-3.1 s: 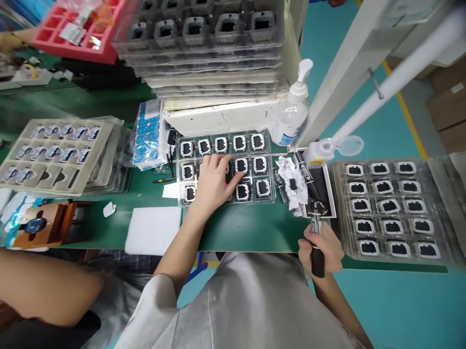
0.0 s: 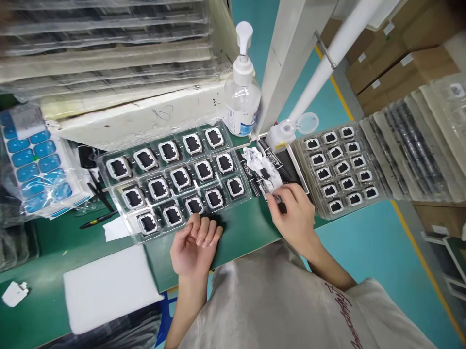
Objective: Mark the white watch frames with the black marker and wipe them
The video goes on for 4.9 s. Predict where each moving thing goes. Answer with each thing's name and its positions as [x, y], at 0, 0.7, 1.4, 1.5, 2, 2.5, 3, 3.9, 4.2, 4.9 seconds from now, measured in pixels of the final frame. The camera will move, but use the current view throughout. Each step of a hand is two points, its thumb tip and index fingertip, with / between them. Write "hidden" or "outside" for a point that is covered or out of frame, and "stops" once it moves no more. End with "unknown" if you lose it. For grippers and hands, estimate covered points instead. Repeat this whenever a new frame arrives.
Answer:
black marker: [276, 198] [264, 198] stops
ink-stained white wipe: [264, 169] [249, 156] [288, 162] [287, 163] [252, 190] [252, 197] [253, 202] [241, 209] [247, 208] [253, 200]
left hand: [193, 225]/[191, 238] [192, 223]/[191, 235] [194, 220]/[192, 233] [193, 221]/[192, 234] [244, 219]/[234, 200] [233, 205]/[230, 209] [242, 207]/[238, 208] [224, 211]/[230, 218] [233, 211]/[237, 217] [221, 202]/[229, 214]
right hand: [271, 194]/[273, 195] [255, 157]/[252, 153] [287, 165]/[290, 153] [286, 166]/[289, 154] [252, 200]/[260, 197] [264, 190]/[266, 186] [254, 202]/[257, 192] [237, 222]/[237, 236] [243, 214]/[238, 223] [249, 209]/[241, 206]

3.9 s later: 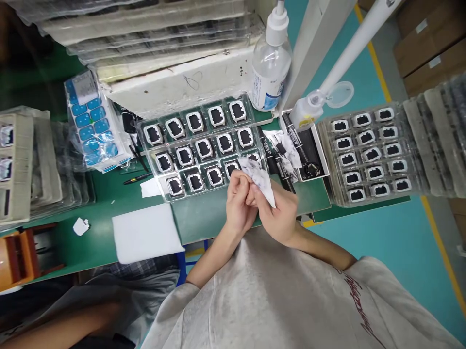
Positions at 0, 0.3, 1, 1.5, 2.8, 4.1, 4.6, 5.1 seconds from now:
ink-stained white wipe: [259, 179] [266, 179] [273, 172] [260, 184] [259, 179] [263, 165] [254, 160] [251, 171]
left hand: [245, 176]/[248, 185] [253, 177]/[256, 185] [240, 174]/[247, 184] [247, 169]/[250, 177] [233, 165]/[244, 171] [207, 173]/[219, 189] [209, 180]/[224, 191] [221, 177]/[234, 187]
right hand: [256, 189]/[254, 202] [261, 182]/[256, 190] [268, 178]/[261, 175] [257, 197]/[247, 188] [245, 183]/[244, 183] [267, 172]/[261, 165] [259, 167]/[255, 167] [254, 176]/[249, 170]

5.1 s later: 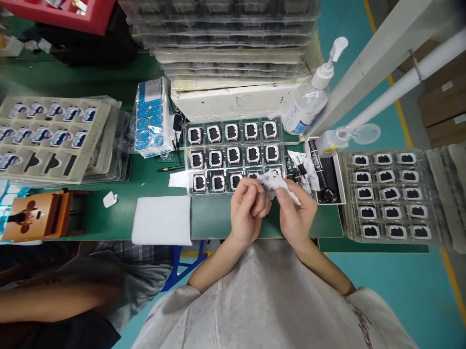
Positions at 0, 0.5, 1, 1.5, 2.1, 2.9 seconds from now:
ink-stained white wipe: [275, 184] [270, 187] [264, 188] [272, 190] [268, 191] [266, 188]
left hand: [254, 183]/[261, 194] [261, 183]/[266, 191] [254, 185]/[259, 193] [261, 187]/[266, 195] [257, 185]/[262, 194] [241, 180]/[249, 194]
right hand: [278, 189]/[274, 183] [274, 193]/[266, 182] [268, 202]/[264, 183] [274, 204]/[273, 188] [270, 204]/[270, 188] [272, 198]/[270, 186]

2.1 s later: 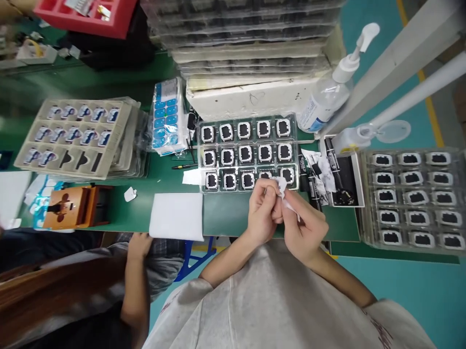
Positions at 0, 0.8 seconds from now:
left hand: [272, 185]/[276, 194] [254, 179]/[263, 193]

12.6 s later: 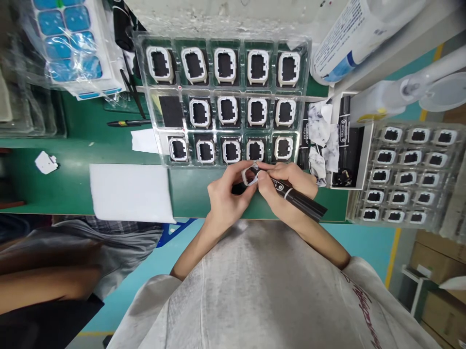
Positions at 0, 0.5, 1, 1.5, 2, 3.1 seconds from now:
black marker: [293, 195] [292, 196] [292, 197] [290, 198] [297, 200] [289, 231]
left hand: [256, 180]/[253, 164] [257, 180]/[252, 164] [257, 181]/[253, 165] [257, 180]/[252, 165] [267, 188]/[252, 163] [260, 199]/[241, 174]
right hand: [260, 174]/[265, 185] [260, 173]/[266, 185] [260, 175]/[266, 185] [260, 175]/[265, 186] [263, 180]/[269, 189] [257, 210]/[264, 223]

